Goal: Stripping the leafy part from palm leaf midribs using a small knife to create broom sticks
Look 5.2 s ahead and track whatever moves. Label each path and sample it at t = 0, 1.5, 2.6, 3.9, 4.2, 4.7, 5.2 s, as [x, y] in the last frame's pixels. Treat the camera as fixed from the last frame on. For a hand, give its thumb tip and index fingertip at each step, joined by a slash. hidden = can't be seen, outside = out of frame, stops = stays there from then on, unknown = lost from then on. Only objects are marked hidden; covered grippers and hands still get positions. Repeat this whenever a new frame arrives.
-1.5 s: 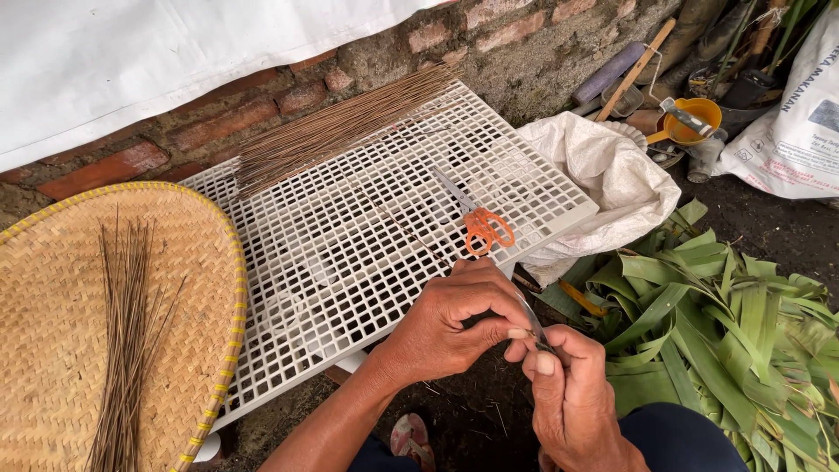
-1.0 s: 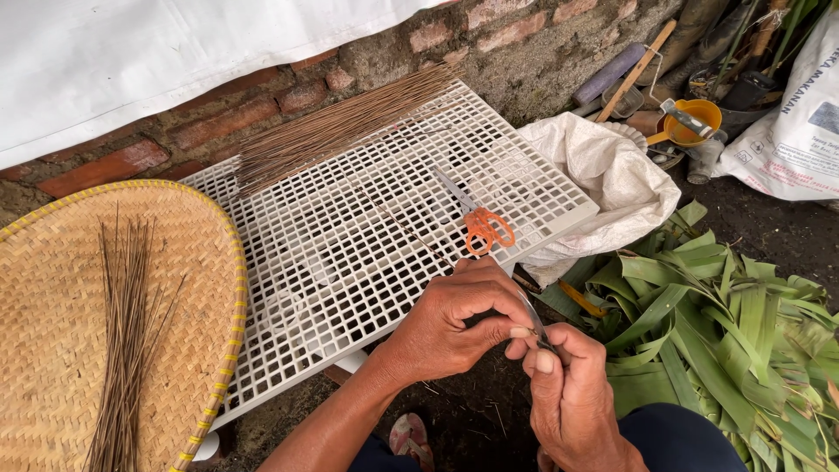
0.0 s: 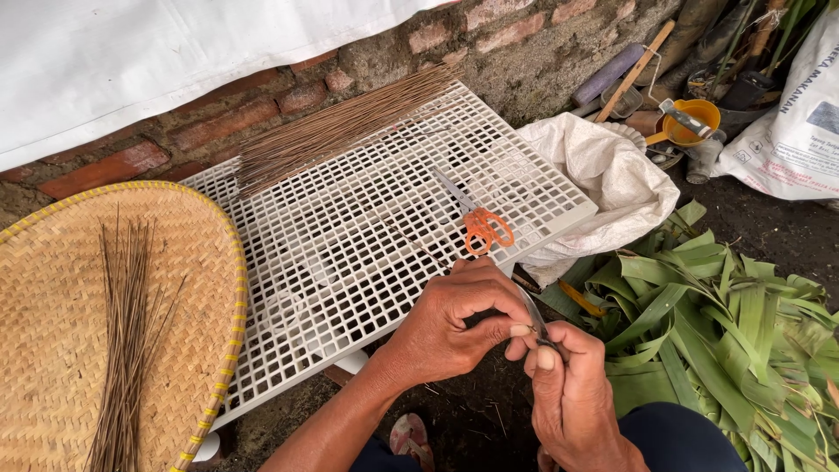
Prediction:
thin brown palm midrib: [439, 262] [439, 268] [438, 268] [457, 276] [462, 284] [475, 294] [486, 314]
left hand: [530, 317]/[528, 334] [528, 320]/[523, 347] [528, 321]/[519, 345] [528, 315]/[525, 316] [528, 314]/[530, 332] [514, 315]/[512, 314] [515, 330]/[523, 334]
right hand: [545, 361]/[547, 333] [537, 363]/[544, 340] [537, 359]/[546, 337] [560, 360]/[572, 342] [542, 360]/[560, 320] [557, 363]/[567, 332] [535, 363]/[542, 335]

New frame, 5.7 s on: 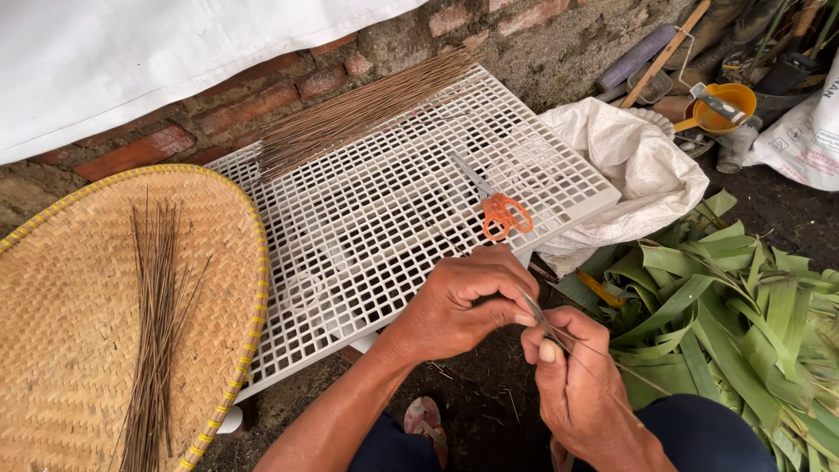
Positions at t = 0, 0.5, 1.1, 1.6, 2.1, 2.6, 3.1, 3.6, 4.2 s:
thin brown palm midrib: [523, 309] [544, 316] [567, 330] [592, 341] [607, 349] [624, 352] [629, 355] [640, 360] [544, 403]
left hand: [530, 309]/[532, 316] [511, 298]/[519, 300] [516, 295]/[514, 299] [513, 293]/[508, 295] [518, 300]/[522, 287] [519, 299]/[519, 289] [519, 294]/[516, 294] [511, 292]/[511, 288] [514, 283]/[507, 228]
right hand: [546, 350]/[549, 320] [557, 354]/[565, 324] [553, 350]/[555, 334] [555, 346]/[561, 324] [553, 332]/[548, 353] [546, 336]/[553, 309] [535, 337]/[543, 304] [541, 341]/[553, 309] [550, 319]/[567, 285]

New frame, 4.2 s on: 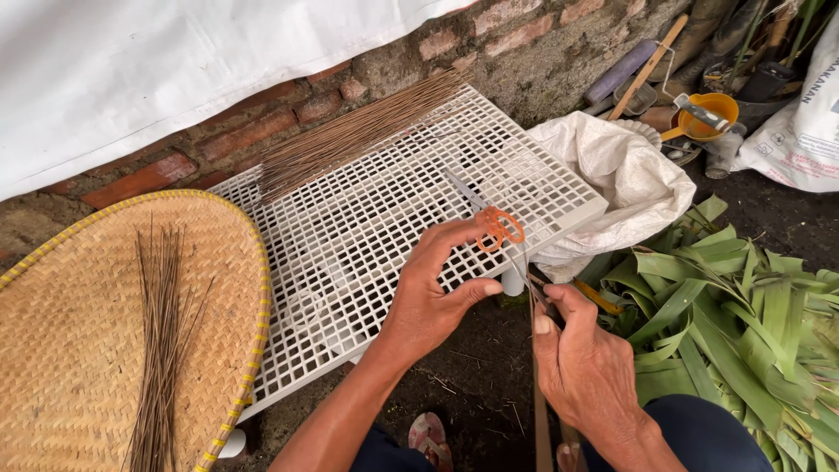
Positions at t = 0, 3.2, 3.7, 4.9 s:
thin brown palm midrib: hidden [331, 115] [395, 203] [381, 228]
left hand: [503, 289]/[495, 237] [411, 140]/[425, 143] [494, 262]/[495, 275] [550, 307]/[553, 308]

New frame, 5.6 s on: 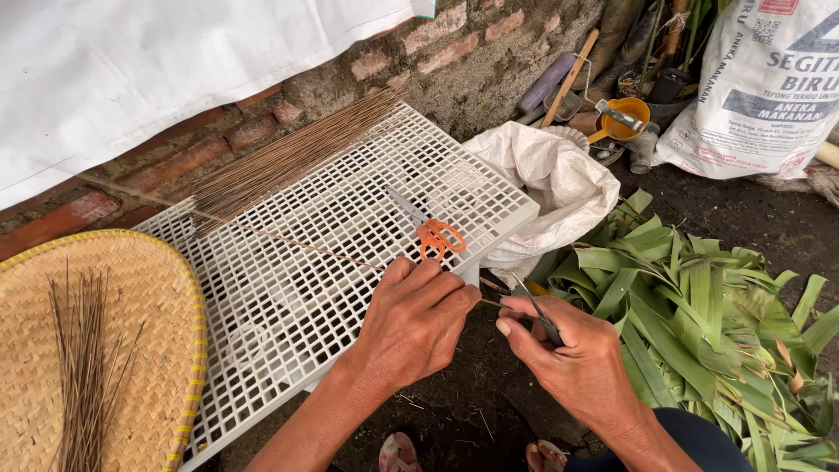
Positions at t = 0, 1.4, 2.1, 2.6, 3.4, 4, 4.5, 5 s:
thin brown palm midrib: [295, 243] [270, 249] [331, 261] [334, 272] [335, 260] [355, 258] [359, 260] [363, 263]
left hand: [468, 296]/[474, 299] [468, 313]/[468, 309] [458, 327]/[462, 335] [460, 330]/[460, 341] [461, 320]/[459, 328] [470, 332]/[466, 340] [472, 334]/[469, 343] [474, 338]/[472, 344]
right hand: [507, 323]/[504, 304] [497, 306]/[507, 321] [495, 330]/[487, 333] [507, 334]/[495, 336] [516, 338]/[490, 313] [514, 364]/[505, 338] stops

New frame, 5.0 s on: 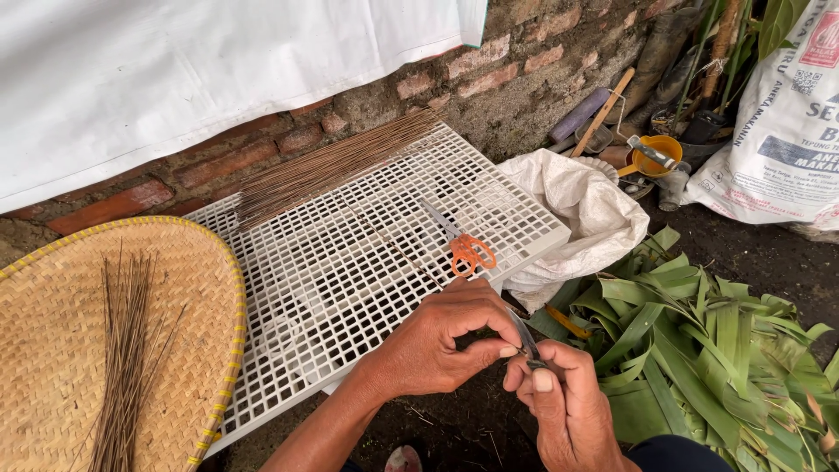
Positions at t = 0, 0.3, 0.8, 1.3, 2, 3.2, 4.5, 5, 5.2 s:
right hand: [545, 382]/[538, 353] [542, 382]/[538, 353] [546, 382]/[538, 354] [546, 380]/[539, 350] [555, 373]/[548, 353] [539, 378]/[534, 345] [529, 375]/[518, 356] [532, 386]/[533, 351] [532, 376]/[514, 374]

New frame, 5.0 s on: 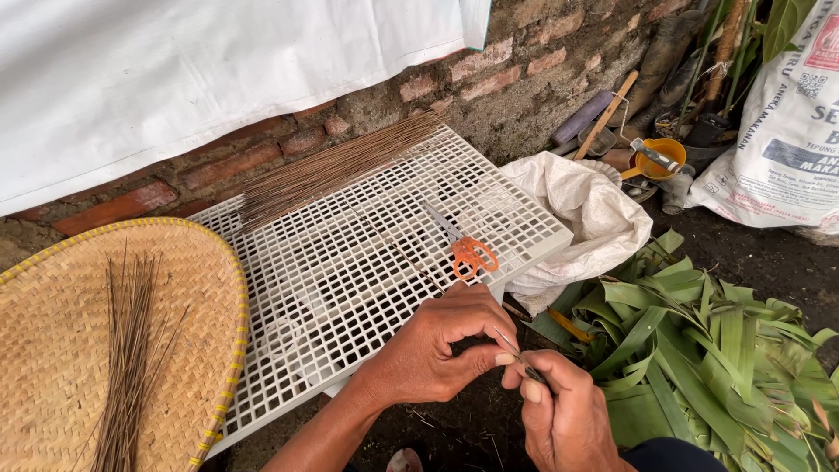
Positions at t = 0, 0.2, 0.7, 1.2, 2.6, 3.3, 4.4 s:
left hand: [512, 351]/[511, 356] [514, 351]/[511, 356] [515, 349]/[512, 357] [521, 361]/[521, 367] [526, 346]/[521, 352] [525, 344]/[521, 353] [534, 347]/[526, 357]
right hand: [534, 390]/[534, 355] [533, 380]/[515, 378] [534, 379]/[517, 379] [532, 390]/[526, 368] [545, 384]/[544, 356] [542, 386]/[550, 354] [541, 382]/[553, 358]

